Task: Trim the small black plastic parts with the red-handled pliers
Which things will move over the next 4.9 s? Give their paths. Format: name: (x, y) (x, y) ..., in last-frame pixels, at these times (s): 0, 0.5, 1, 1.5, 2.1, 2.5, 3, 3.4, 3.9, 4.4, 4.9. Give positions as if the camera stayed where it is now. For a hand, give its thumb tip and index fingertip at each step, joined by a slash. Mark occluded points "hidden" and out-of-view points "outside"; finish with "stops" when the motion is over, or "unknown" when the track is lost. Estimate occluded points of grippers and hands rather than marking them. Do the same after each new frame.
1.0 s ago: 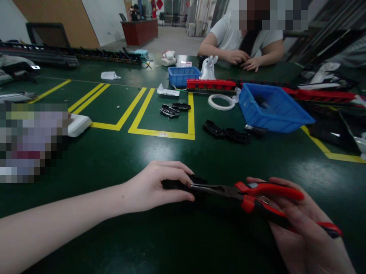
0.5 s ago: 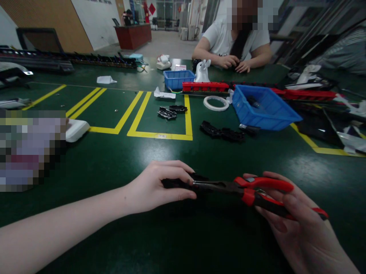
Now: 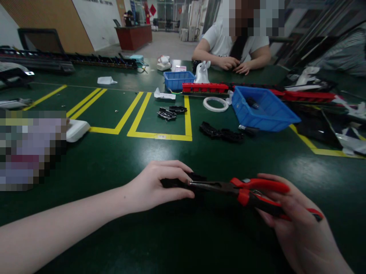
red-handled long-nose pliers: (245, 191) (242, 186) (238, 192) (236, 199) (241, 201) (242, 201) (242, 204) stops
left hand: (193, 195)/(193, 189) (193, 194)/(194, 188) (192, 197)/(193, 192) (194, 204)/(195, 199) (193, 203)/(193, 196) (194, 203)/(194, 197) (193, 201)/(196, 195) (193, 204)/(196, 196) stops
right hand: (268, 186)/(257, 175) (264, 193)/(250, 170) (254, 216)/(250, 169) (249, 215)/(238, 178) (245, 210)/(241, 185) (246, 209)/(242, 185) (245, 210)/(240, 188) (242, 218)/(236, 193) (246, 217)/(241, 193) (240, 215)/(236, 195) (243, 216)/(236, 195)

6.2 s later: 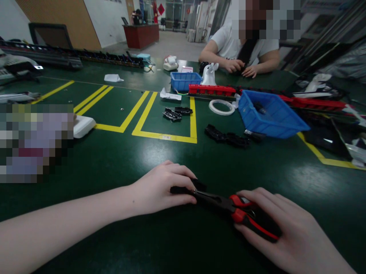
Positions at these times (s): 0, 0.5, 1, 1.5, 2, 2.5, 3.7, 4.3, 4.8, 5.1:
red-handled long-nose pliers: (238, 209) (239, 206) (241, 203) (243, 207) (241, 209) (241, 208) (242, 206) (243, 205) (246, 206) (242, 206)
left hand: (194, 200)/(196, 197) (192, 195)/(198, 194) (191, 197)/(196, 192) stops
right hand: (239, 220)/(235, 197) (243, 216)/(239, 189) (248, 210)/(245, 184) (252, 213)/(244, 187) (249, 214)/(242, 190) (249, 214)/(243, 190) (246, 215)/(246, 193) (246, 214)/(247, 193) (248, 216)/(249, 193) (245, 219)/(245, 195)

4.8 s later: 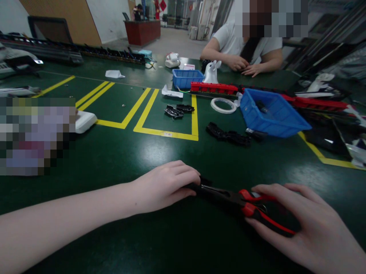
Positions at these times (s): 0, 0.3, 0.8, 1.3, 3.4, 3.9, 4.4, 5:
red-handled long-nose pliers: (248, 202) (243, 203) (247, 203) (243, 203) (238, 199) stops

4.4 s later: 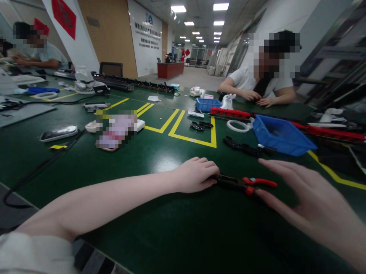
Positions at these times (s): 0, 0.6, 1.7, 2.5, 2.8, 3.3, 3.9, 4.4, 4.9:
red-handled long-nose pliers: (249, 186) (249, 189) (254, 193) (254, 196) (256, 195) (256, 194) (254, 194) (255, 196) (251, 195)
left hand: (215, 182)/(216, 177) (214, 183)/(216, 180) (214, 187)/(217, 184) stops
right hand: (266, 194)/(266, 168) (249, 198)/(250, 180) (254, 201)/(258, 186) (254, 205)/(256, 189) (257, 204)/(260, 189) (257, 203)/(260, 187) (255, 204)/(258, 186) (257, 205)/(260, 190) (252, 206)/(253, 191)

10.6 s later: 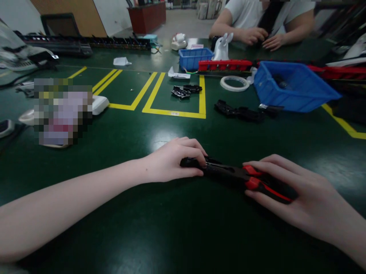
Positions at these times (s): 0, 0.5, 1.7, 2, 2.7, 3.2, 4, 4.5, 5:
red-handled long-nose pliers: (250, 177) (251, 178) (252, 178) (252, 178) (256, 165) (264, 167) (243, 151) (244, 156) (248, 160)
small black plastic part: (199, 163) (200, 163) (200, 164) (200, 163) (201, 166) (206, 166) (202, 165) (212, 164) (211, 166)
right hand: (250, 189)/(243, 168) (252, 191)/(242, 168) (254, 192)/(245, 167) (254, 191)/(245, 166) (257, 173)/(248, 151) (259, 168)/(249, 158) (225, 157)/(236, 149) (240, 148)/(237, 152) (248, 145)/(246, 152)

